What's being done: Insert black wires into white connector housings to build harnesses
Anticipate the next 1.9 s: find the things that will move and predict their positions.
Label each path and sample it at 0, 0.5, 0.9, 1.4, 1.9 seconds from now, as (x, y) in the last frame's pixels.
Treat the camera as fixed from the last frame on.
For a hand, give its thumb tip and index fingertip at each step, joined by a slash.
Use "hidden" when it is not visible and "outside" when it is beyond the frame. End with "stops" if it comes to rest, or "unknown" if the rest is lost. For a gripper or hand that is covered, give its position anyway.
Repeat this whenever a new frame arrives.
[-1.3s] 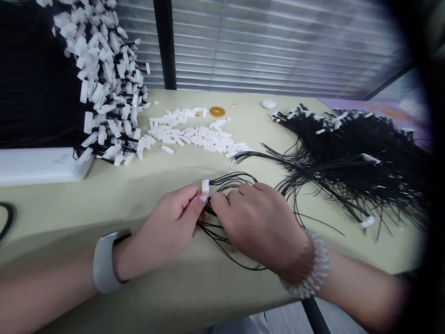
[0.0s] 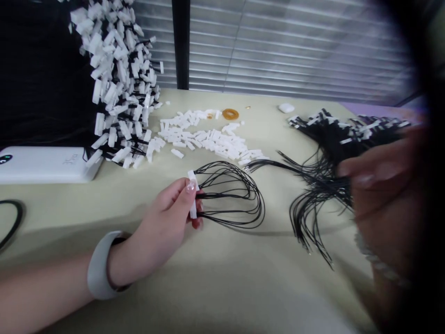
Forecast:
black wire harness with white connectors: (224, 195) (230, 210) (233, 211) (234, 217) (234, 218)
left hand: (197, 185)/(199, 198) (207, 199)/(208, 217) (209, 201)/(208, 220) (210, 203)/(209, 224) (211, 205)/(211, 223)

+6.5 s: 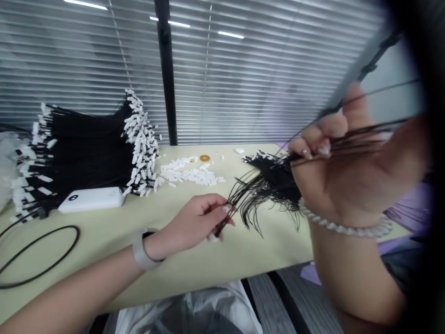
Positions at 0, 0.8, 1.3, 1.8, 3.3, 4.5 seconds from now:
black wire harness with white connectors: (268, 172) (217, 201) (222, 189) (225, 213) (208, 218) (208, 221)
small white connector housing: hidden (201, 174) (226, 170) (260, 163) (197, 206) (200, 212)
left hand: (229, 205)/(231, 217) (201, 216)/(206, 212) (205, 159)/(204, 167) (199, 204)/(198, 206) (201, 208)/(195, 216) (201, 214)/(199, 223)
right hand: (427, 124)/(340, 92) (197, 184)/(200, 180) (213, 169)/(209, 182) (259, 165)/(258, 158) (206, 211)/(207, 219) (208, 215)/(208, 223)

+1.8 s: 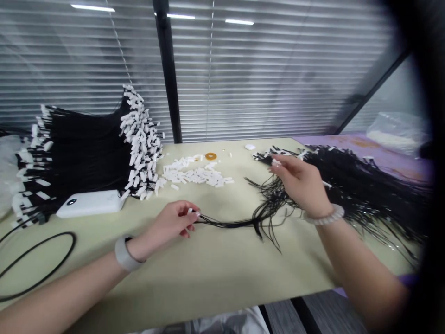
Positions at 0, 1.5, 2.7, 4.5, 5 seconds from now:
black wire harness with white connectors: (233, 224) (212, 229) (212, 233) (225, 216) (219, 219)
small white connector housing: (276, 163) (199, 214) (203, 221) (200, 213) (198, 210)
left hand: (201, 212)/(200, 213) (204, 217)/(197, 226) (204, 224)/(202, 234) (202, 216)/(202, 226) (201, 214)/(202, 222)
right hand: (275, 165)/(273, 156) (210, 221)/(211, 229) (212, 225)/(212, 235) (266, 161)/(265, 154) (221, 207)/(220, 208)

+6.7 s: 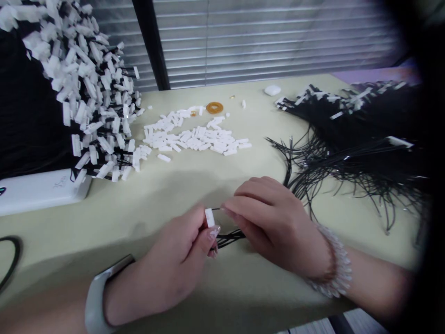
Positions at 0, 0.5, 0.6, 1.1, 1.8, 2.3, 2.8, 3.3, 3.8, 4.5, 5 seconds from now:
black wire harness with white connectors: (233, 237) (235, 243) (235, 239) (228, 204) (224, 225) (243, 212) (248, 215) (241, 220) (238, 224) (243, 227) (237, 236)
small white connector housing: (210, 218) (215, 226) (212, 219) (184, 192) (203, 204) (200, 201) (204, 205) (205, 205) (207, 208) (209, 213) (214, 222)
left hand: (214, 229)/(215, 243) (217, 235)/(215, 247) (216, 227)/(214, 240) (194, 199)/(199, 208) (211, 211)/(208, 228) (208, 208)/(207, 223) (211, 213)/(205, 230) (212, 214)/(208, 228) (212, 216)/(210, 231) (214, 221)/(212, 235) (217, 230)/(213, 244)
right hand: (237, 212)/(229, 215) (234, 214)/(226, 220) (231, 209)/(227, 206) (240, 199)/(253, 212) (228, 221)/(226, 228) (268, 176)/(261, 176) (330, 124)/(332, 89) (246, 193)/(249, 197) (240, 197)/(248, 208) (238, 198)/(246, 215) (232, 209)/(229, 214)

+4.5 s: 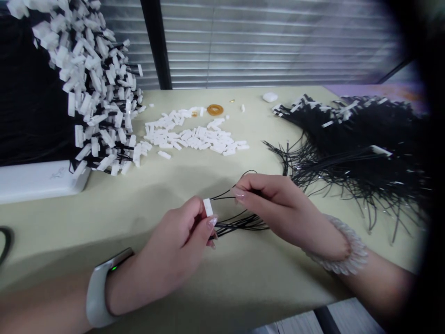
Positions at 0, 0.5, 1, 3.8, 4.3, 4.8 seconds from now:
black wire harness with white connectors: (240, 221) (235, 229) (233, 198) (238, 204) (232, 220) (232, 223)
small white connector housing: (208, 208) (213, 217) (183, 188) (202, 198) (207, 203) (208, 206)
left hand: (213, 216)/(210, 229) (215, 224)/(210, 237) (195, 195)/(196, 206) (207, 205)/(207, 221) (210, 212)/(208, 229) (210, 213)/(210, 229)
right hand: (237, 194)/(243, 209) (231, 204)/(228, 208) (256, 174)/(259, 166) (275, 176)/(261, 162) (234, 203)/(229, 204) (233, 201)/(230, 206)

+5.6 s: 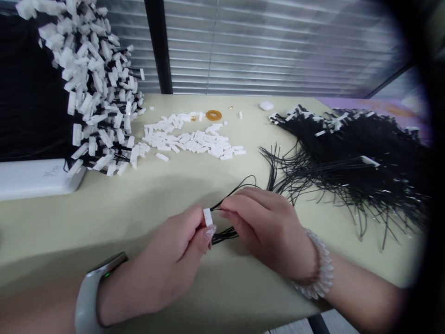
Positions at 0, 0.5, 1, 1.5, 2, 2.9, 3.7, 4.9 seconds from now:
black wire harness with white connectors: (228, 232) (218, 197) (219, 203) (232, 202) (233, 207) (230, 229) (221, 200) (221, 191)
small white connector housing: (208, 217) (184, 191) (192, 195) (193, 195) (197, 199) (208, 214) (184, 190) (171, 182)
left hand: (209, 223)/(204, 239) (193, 196)/(196, 208) (199, 200)/(199, 217) (200, 201)/(199, 216) (202, 205)/(200, 221) (209, 222)/(205, 237) (193, 194)/(196, 209) (182, 185)/(183, 195)
right hand: (229, 208)/(226, 214) (232, 205)/(236, 215) (225, 210)/(220, 215) unknown

